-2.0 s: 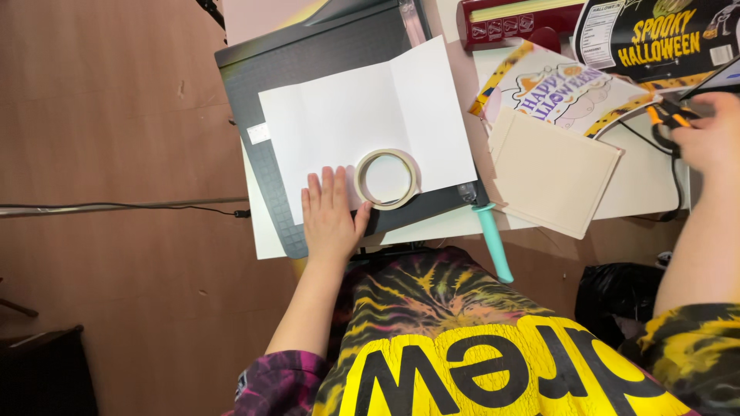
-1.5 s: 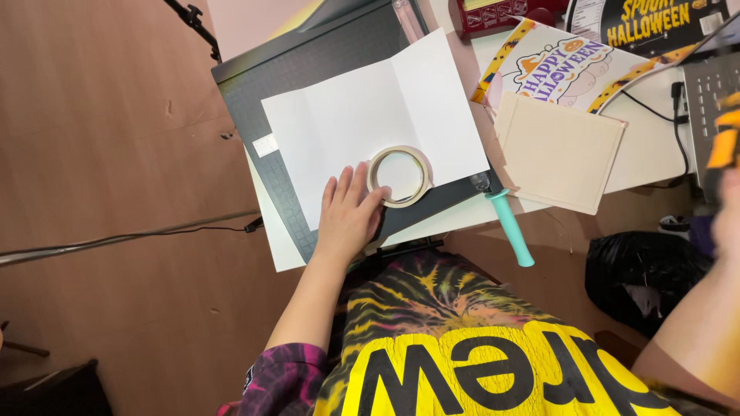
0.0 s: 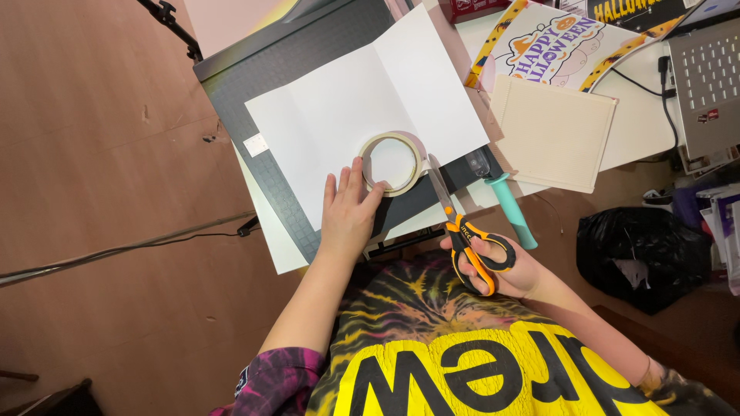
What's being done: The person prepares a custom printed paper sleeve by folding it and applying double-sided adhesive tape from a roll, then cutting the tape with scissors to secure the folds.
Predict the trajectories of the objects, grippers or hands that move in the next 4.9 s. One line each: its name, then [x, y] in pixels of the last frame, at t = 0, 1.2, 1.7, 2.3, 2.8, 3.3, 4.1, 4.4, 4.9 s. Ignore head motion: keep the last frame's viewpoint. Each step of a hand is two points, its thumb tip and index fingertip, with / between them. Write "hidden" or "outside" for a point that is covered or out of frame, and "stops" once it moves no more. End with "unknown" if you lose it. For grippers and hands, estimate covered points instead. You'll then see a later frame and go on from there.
folded paper sleeve, white with red printed side: [365, 119] [365, 119] [365, 119] [365, 119] [365, 119] [365, 119] [358, 128] [311, 151] [318, 144]
roll of double-sided tape: [392, 163] [443, 185] [527, 138] [539, 107] stops
orange and black scissors: [460, 231] [530, 130] [526, 125] stops
left hand: [375, 192]/[379, 186] [414, 208]/[421, 202] [453, 201]/[439, 166] [421, 184]/[433, 161] [423, 194]/[437, 168] [408, 214]/[403, 183] [370, 220]/[342, 191] [391, 197]/[360, 168] [388, 203]/[396, 181]
right hand: [471, 236]/[445, 245] [537, 156]/[544, 124] [540, 128]/[531, 127] [563, 101]/[558, 129] [534, 115]/[546, 97] [433, 181]/[429, 164] [449, 162]/[443, 155] [398, 260]/[379, 241] [525, 139]/[537, 121]

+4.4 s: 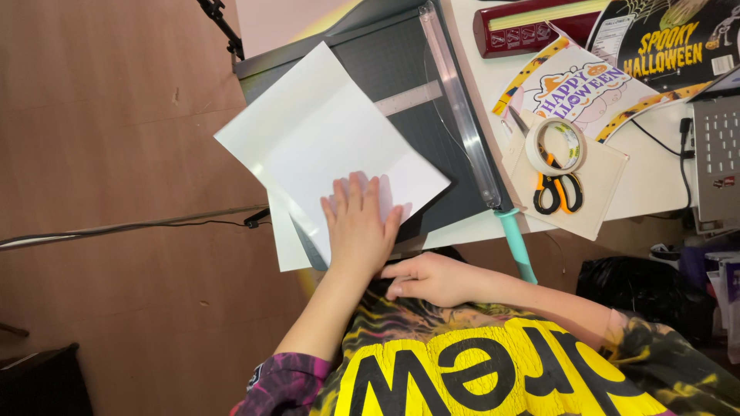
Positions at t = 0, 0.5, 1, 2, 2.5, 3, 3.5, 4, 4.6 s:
folded paper sleeve, white with red printed side: [331, 156] [338, 151] [349, 137] [364, 128] stops
roll of double-sided tape: [555, 146] [554, 145] [523, 135] [440, 174] [427, 173] [424, 174] [426, 171] [420, 173] [428, 165]
left hand: [401, 211]/[374, 179] [396, 216]/[407, 197] [303, 234]/[319, 215] [374, 216]/[366, 209] [365, 225]/[365, 206] [363, 217]/[371, 195] [365, 208]/[371, 196] [371, 205]/[371, 198] [375, 204]/[371, 201]
right hand: [398, 273]/[382, 252] [538, 175]/[552, 159] [542, 150]/[537, 145] [404, 196]/[409, 182] [400, 196]/[403, 183] [401, 198]/[402, 187] [399, 197]/[402, 186] [396, 198]/[397, 187] [399, 191]/[399, 178]

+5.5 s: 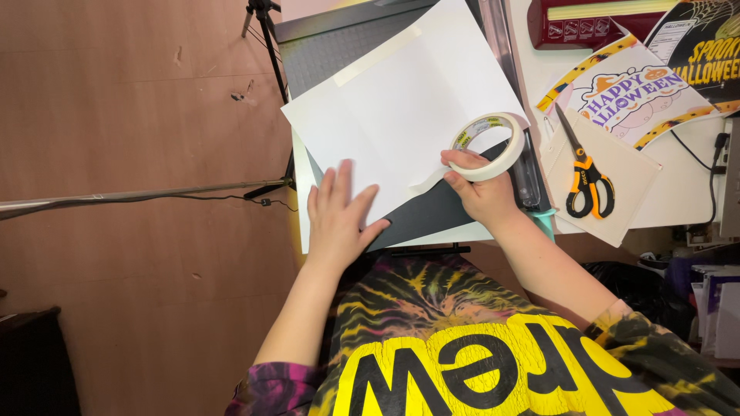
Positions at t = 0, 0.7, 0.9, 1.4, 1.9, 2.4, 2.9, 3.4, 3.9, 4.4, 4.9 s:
folded paper sleeve, white with red printed side: [405, 109] [374, 121] [402, 114] [372, 123] [369, 124] [369, 124] [369, 124] [369, 124] [371, 123] [375, 130] [386, 123]
roll of double-sided tape: [486, 146] [476, 160] [472, 158] [470, 156] [488, 133] [498, 132] [493, 138] [488, 138] [485, 136] [439, 141] [421, 141]
left hand: [389, 221]/[381, 191] [343, 209]/[340, 190] [364, 209]/[372, 188] [413, 232]/[399, 193] [420, 239]/[394, 195] unknown
right hand: [444, 173]/[442, 156] [431, 182]/[432, 165] [428, 181]/[430, 163] [428, 176]/[429, 158] [444, 164]/[445, 142] [451, 154]/[458, 141] [451, 153]/[459, 140] [451, 154]/[456, 141] [451, 153]/[453, 143] [453, 160]/[455, 155] [593, 195]/[598, 171]

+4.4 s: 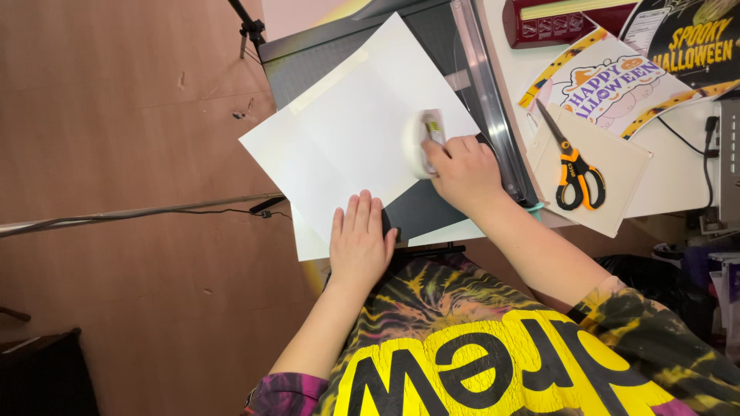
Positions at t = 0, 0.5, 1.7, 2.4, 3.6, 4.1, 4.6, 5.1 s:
roll of double-sided tape: [425, 143] [406, 144] [394, 153] [392, 153] [392, 143] [392, 143] [393, 144] [472, 95]
orange and black scissors: [571, 159] [572, 159] [478, 231] [498, 229] [572, 169] [570, 164] [560, 164] [560, 164]
left hand: [398, 231]/[376, 197] [397, 192]/[400, 160] [400, 173]/[406, 170] [400, 173]/[405, 170] [464, 195]/[435, 156] [432, 210]/[424, 181] [420, 222]/[409, 190] [364, 235]/[345, 206]
right hand: [440, 160]/[441, 156] [584, 186]/[587, 163] [489, 250]/[477, 245] [506, 248]/[503, 239] [563, 196]/[580, 170] [564, 189]/[570, 157] [415, 169]/[408, 163] [473, 144]/[470, 141]

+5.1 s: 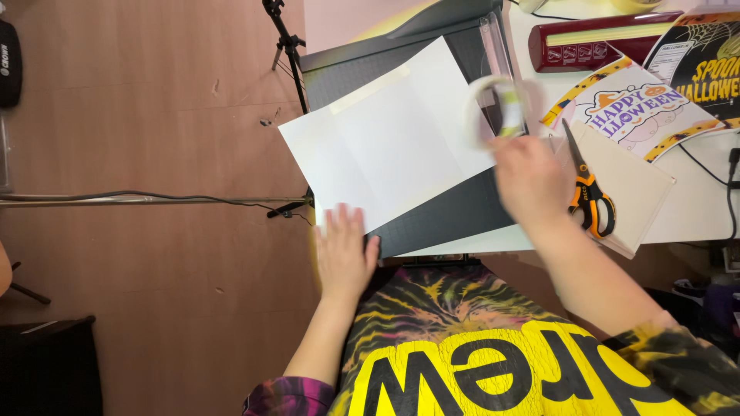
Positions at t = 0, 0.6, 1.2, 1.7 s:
folded paper sleeve, white with red printed side: [390, 141] [413, 130] [445, 106] [450, 104]
roll of double-sided tape: [495, 112] [563, 133] stops
left hand: [382, 240]/[366, 210] [386, 209]/[356, 173] [462, 202]/[441, 151] [454, 194]/[438, 148]
right hand: [494, 158]/[491, 155] [559, 161]/[558, 150] [456, 197]/[451, 173] [451, 199]/[450, 180]

